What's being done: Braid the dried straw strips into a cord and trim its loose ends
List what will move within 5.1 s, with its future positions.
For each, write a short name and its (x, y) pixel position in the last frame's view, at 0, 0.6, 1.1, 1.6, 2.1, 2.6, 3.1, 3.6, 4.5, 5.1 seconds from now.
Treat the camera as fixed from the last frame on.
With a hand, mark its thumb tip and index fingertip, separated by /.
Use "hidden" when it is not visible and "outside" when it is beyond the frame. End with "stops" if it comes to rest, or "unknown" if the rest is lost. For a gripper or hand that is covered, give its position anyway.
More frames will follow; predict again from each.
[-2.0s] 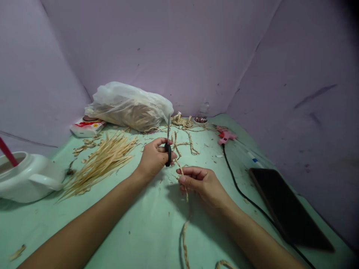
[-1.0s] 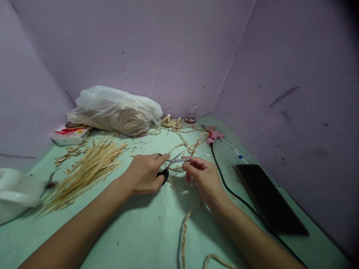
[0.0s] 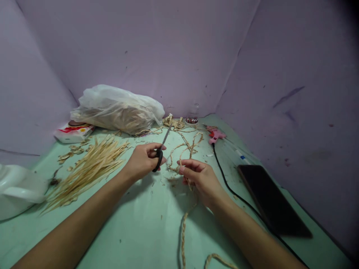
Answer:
black-handled scissors: (162, 148) (165, 152) (157, 149) (157, 151) (160, 150) (153, 146) (148, 144) (147, 144) (160, 151) (168, 162)
braided straw cord: (188, 170) (176, 158) (165, 151) (159, 167) (178, 170) (169, 174) (168, 175) (168, 176) (179, 171) (186, 173)
left hand: (167, 162)/(168, 153) (172, 165)/(168, 155) (154, 162)/(158, 155) (164, 161)/(161, 153) (171, 160)/(165, 154) (161, 155)/(155, 145) (158, 150)/(151, 141) (156, 151)/(150, 142) (164, 163)/(163, 153) (159, 171)/(167, 157)
right hand: (178, 168)/(178, 165) (202, 145)/(203, 148) (208, 97)/(209, 101) (186, 138)/(187, 140) (173, 163)/(173, 164) (164, 174)/(166, 175) (165, 178)/(165, 173) (164, 180)/(170, 179) (174, 164)/(174, 161) (177, 162)/(178, 160)

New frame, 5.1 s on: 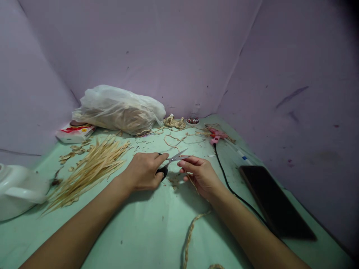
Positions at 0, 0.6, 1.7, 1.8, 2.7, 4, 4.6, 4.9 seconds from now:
black-handled scissors: (169, 162) (168, 162) (160, 152) (162, 153) (154, 148) (171, 160) (150, 147) (145, 143)
braided straw cord: (187, 173) (187, 173) (178, 173) (173, 177) (174, 170) (191, 169) (167, 175) (158, 190)
left hand: (161, 171)/(169, 157) (157, 171)/(170, 162) (170, 158)/(166, 151) (171, 159)/(166, 152) (160, 154)/(157, 149) (162, 170)/(174, 160) (158, 147)/(156, 147) (154, 151)/(151, 142)
right hand: (178, 163)/(179, 160) (178, 163)/(179, 161) (175, 167)/(176, 169) (170, 173)/(170, 177) (171, 175)/(169, 170) (184, 159)/(185, 153) (170, 181)/(166, 176) (162, 205)/(161, 200)

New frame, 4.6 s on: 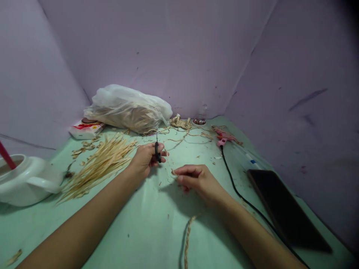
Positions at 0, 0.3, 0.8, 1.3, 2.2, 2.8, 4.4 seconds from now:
black-handled scissors: (157, 146) (153, 142) (165, 146) (168, 149) (177, 159) (175, 159) hidden
braided straw cord: (174, 173) (164, 187) (175, 176) (176, 174) (200, 170) (200, 170) (164, 190)
left hand: (165, 146)/(163, 146) (161, 149)/(158, 140) (175, 155)/(168, 144) (174, 161)/(171, 150) (168, 170)/(177, 153) (166, 169)/(175, 153) unknown
right hand: (177, 180)/(173, 174) (169, 202)/(167, 197) (171, 175)/(178, 168) (174, 175)/(171, 171) (191, 163)/(191, 160) (192, 161)/(190, 157) (167, 208)/(168, 202)

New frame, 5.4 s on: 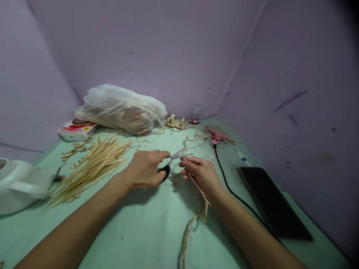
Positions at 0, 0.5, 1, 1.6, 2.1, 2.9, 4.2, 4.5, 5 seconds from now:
black-handled scissors: (171, 161) (170, 161) (171, 163) (159, 157) (155, 145) (167, 155) (168, 156) (169, 159) (170, 160)
braided straw cord: (188, 173) (190, 174) (190, 175) (163, 181) (167, 182) (186, 169) (190, 169) stops
left hand: (163, 170)/(169, 158) (159, 171)/(170, 158) (160, 172)/(172, 167) (164, 158)/(164, 158) (163, 155)/(158, 146) (163, 164)/(168, 154) (162, 167)/(171, 162) (160, 170)/(172, 156) (160, 170)/(171, 166)
right hand: (180, 161)/(181, 161) (178, 163)/(180, 162) (180, 162)/(182, 162) (160, 190)/(163, 188) (162, 188)/(167, 187) (180, 161)/(179, 159) (184, 162)/(184, 159) (185, 164)/(182, 156) (183, 165)/(180, 158)

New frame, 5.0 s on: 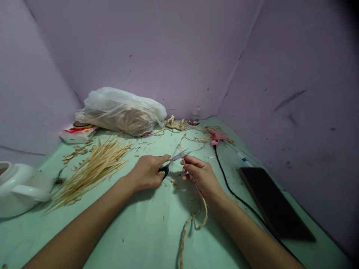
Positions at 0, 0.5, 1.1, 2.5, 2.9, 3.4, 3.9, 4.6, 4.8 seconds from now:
black-handled scissors: (169, 161) (164, 151) (158, 151) (171, 160) (171, 162) (172, 161) (170, 156) (172, 164) (172, 162)
braided straw cord: (189, 171) (187, 169) (169, 174) (188, 170) (188, 170) stops
left hand: (160, 172)/(171, 167) (167, 164)/(169, 156) (165, 159)/(164, 151) (164, 171)/(172, 155) (162, 173)/(174, 159) (162, 172)/(173, 168) (164, 169)/(173, 159) (164, 174)/(174, 157) (164, 173)/(171, 154)
right hand: (183, 166)/(180, 159) (183, 166)/(179, 155) (172, 179)/(164, 171) (183, 159)/(183, 159) (182, 160)/(181, 161) (182, 160)/(182, 159) (180, 164)/(185, 163) (183, 164)/(186, 158) (183, 163)/(186, 158)

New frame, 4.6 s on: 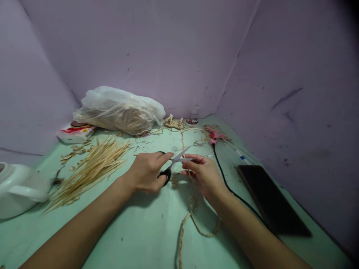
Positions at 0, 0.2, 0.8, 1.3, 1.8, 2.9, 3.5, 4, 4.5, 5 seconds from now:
black-handled scissors: (171, 163) (170, 161) (171, 162) (160, 148) (170, 159) (162, 148) (157, 146) (170, 160) stops
braided straw cord: (188, 171) (188, 171) (186, 169) (181, 169) (185, 169) (182, 169) (173, 167) (190, 163) stops
left hand: (163, 173)/(173, 155) (163, 172)/(170, 152) (162, 172)/(172, 156) (166, 157)/(164, 148) (163, 170)/(172, 156) (160, 160)/(166, 152) (166, 156)/(162, 146) (161, 170)/(169, 155) (164, 173)/(171, 156) (161, 171)/(175, 163)
right hand: (181, 162)/(185, 157) (181, 162)/(185, 156) (180, 162)/(182, 160) (176, 168)/(177, 160) (179, 162)/(183, 157) (176, 163)/(177, 159) (171, 168)/(168, 167) (185, 157)/(184, 154) (184, 159)/(182, 159) (185, 158)/(184, 155)

